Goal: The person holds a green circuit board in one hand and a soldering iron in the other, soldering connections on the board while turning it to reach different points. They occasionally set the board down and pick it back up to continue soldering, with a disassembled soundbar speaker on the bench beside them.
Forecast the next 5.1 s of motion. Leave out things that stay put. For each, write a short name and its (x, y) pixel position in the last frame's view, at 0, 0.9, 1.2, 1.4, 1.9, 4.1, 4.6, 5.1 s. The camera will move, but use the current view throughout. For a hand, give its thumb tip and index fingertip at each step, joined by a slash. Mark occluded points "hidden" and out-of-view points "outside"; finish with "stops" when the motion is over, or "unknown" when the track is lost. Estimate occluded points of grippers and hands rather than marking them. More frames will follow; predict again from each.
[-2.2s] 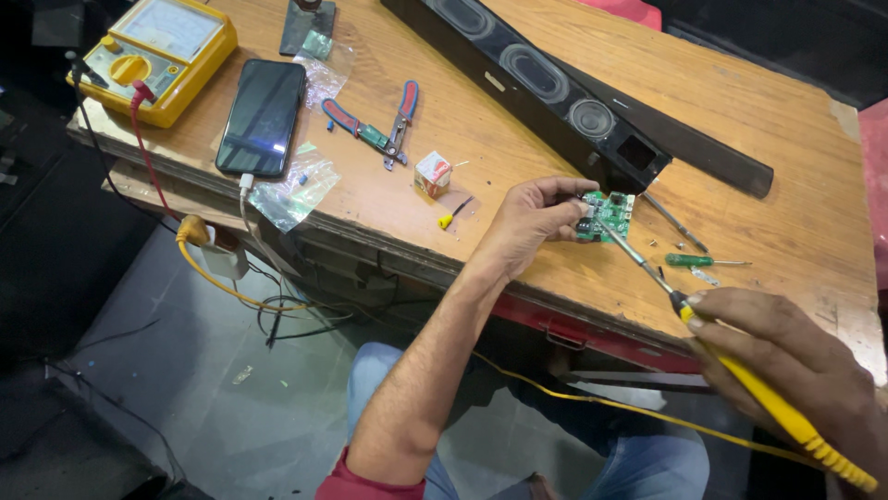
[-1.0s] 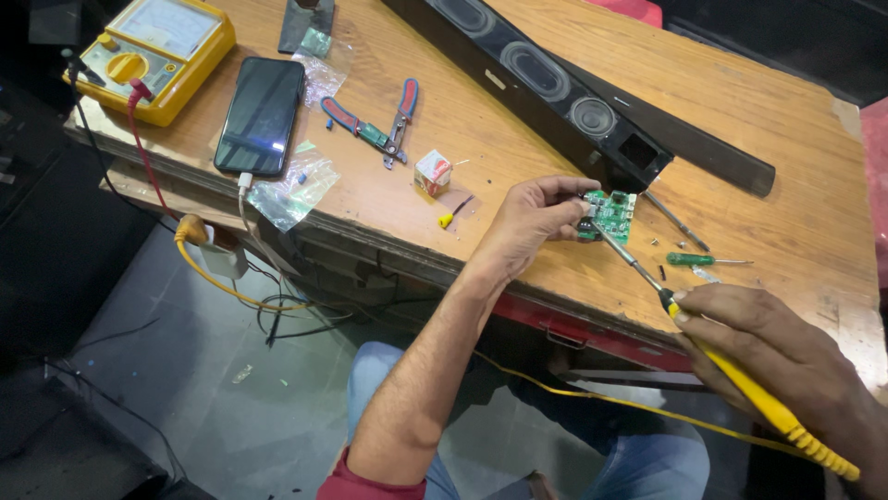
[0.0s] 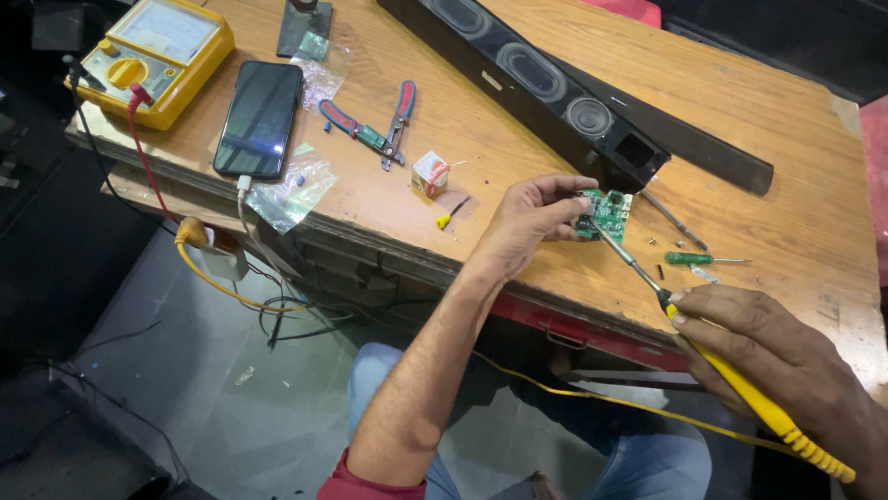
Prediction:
green circuit board: (604, 215) (605, 215) (602, 217) (602, 216) (602, 223) hidden (551, 180) (566, 168)
yellow soldering iron: (697, 333) (697, 334) (690, 338) (688, 339) (724, 348) hidden hidden (604, 205)
right hand: (690, 367)/(682, 321) (698, 367)/(682, 321) (693, 377)/(671, 328) (691, 378)/(668, 328) (711, 358)/(714, 329) unknown

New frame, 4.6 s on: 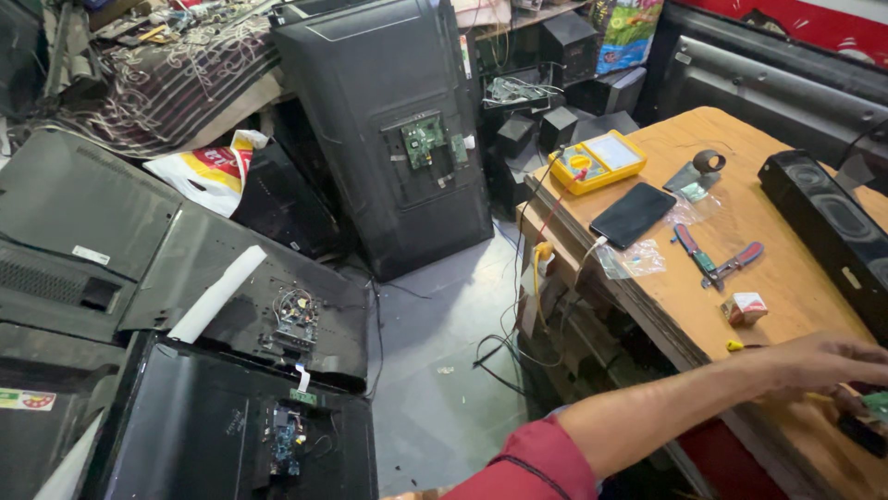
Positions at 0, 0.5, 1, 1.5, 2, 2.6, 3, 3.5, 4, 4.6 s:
green circuit board: (875, 407) outside (879, 424) outside outside outside outside outside outside (886, 450)
left hand: outside outside (854, 390)/(884, 400) (869, 414)/outside (875, 414)/outside (879, 420)/outside (879, 426)/outside (884, 417)/outside outside outside

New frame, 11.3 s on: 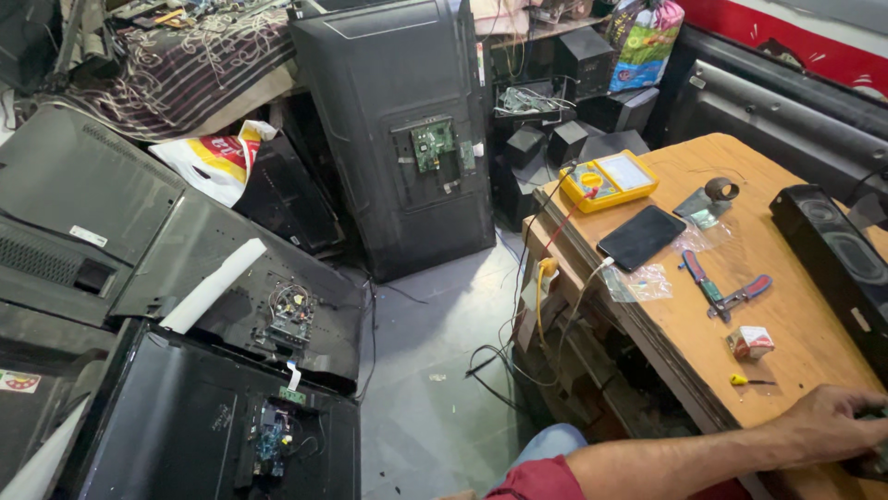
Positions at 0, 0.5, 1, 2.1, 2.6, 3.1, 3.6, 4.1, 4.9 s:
green circuit board: hidden hidden outside outside (879, 493) (874, 493) stops

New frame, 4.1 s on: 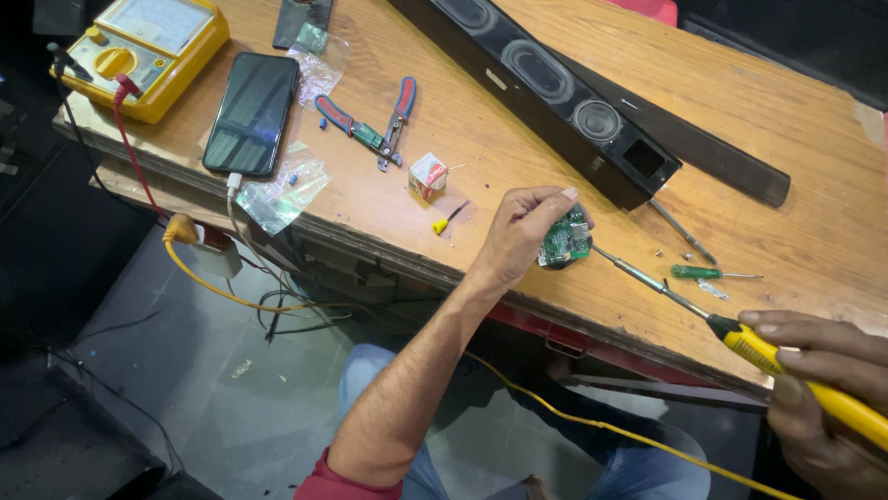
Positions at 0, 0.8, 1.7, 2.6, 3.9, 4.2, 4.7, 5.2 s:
green circuit board: (565, 237) (564, 238) (558, 237) (552, 232) (556, 201) (556, 206) (570, 211) (574, 226)
yellow soldering iron: (758, 350) (747, 355) (741, 351) (784, 332) (759, 380) (763, 345) (685, 260) (591, 191)
left hand: (568, 193)/(585, 222) (569, 193)/(583, 221) (564, 195)/(575, 220) (559, 189)/(571, 208) (541, 187)/(553, 176) (542, 187)/(556, 180) (566, 196)/(572, 183) (573, 206)/(579, 203)
right hand: (773, 371)/(792, 351) (758, 374)/(772, 355) (750, 373)/(762, 355) (830, 362)/(835, 346) (793, 414)/(777, 402) (799, 398)/(789, 370) (722, 279)/(724, 273) (609, 186)/(614, 185)

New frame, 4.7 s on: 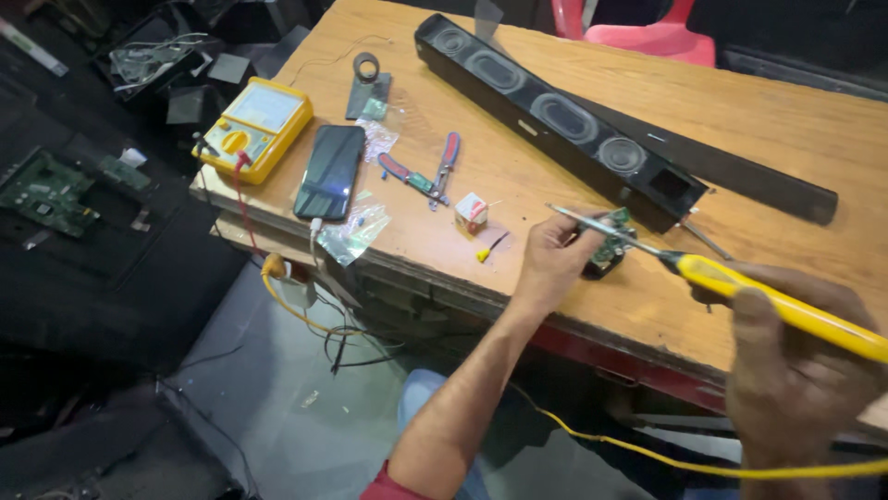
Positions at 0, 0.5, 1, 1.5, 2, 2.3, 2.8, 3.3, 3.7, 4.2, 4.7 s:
yellow soldering iron: (710, 275) (620, 218) (612, 212) (612, 211) (610, 212) (782, 254) (761, 308) (750, 305) (743, 300) (725, 313) (692, 330)
left hand: (604, 226)/(609, 213) (611, 234)/(618, 231) (612, 233)/(621, 223) (612, 233)/(621, 222) (612, 232)/(621, 224) (600, 222)/(612, 213) (589, 220)/(601, 212) stops
right hand: (746, 290)/(751, 285) (636, 213)/(641, 211) (627, 205)/(632, 207) (626, 204)/(630, 206) (631, 206)/(635, 207) (834, 269)/(825, 265) (796, 329)/(806, 323) (783, 320)/(794, 319) (773, 316)/(784, 311) (730, 327)/(750, 308) (685, 355)/(702, 331)

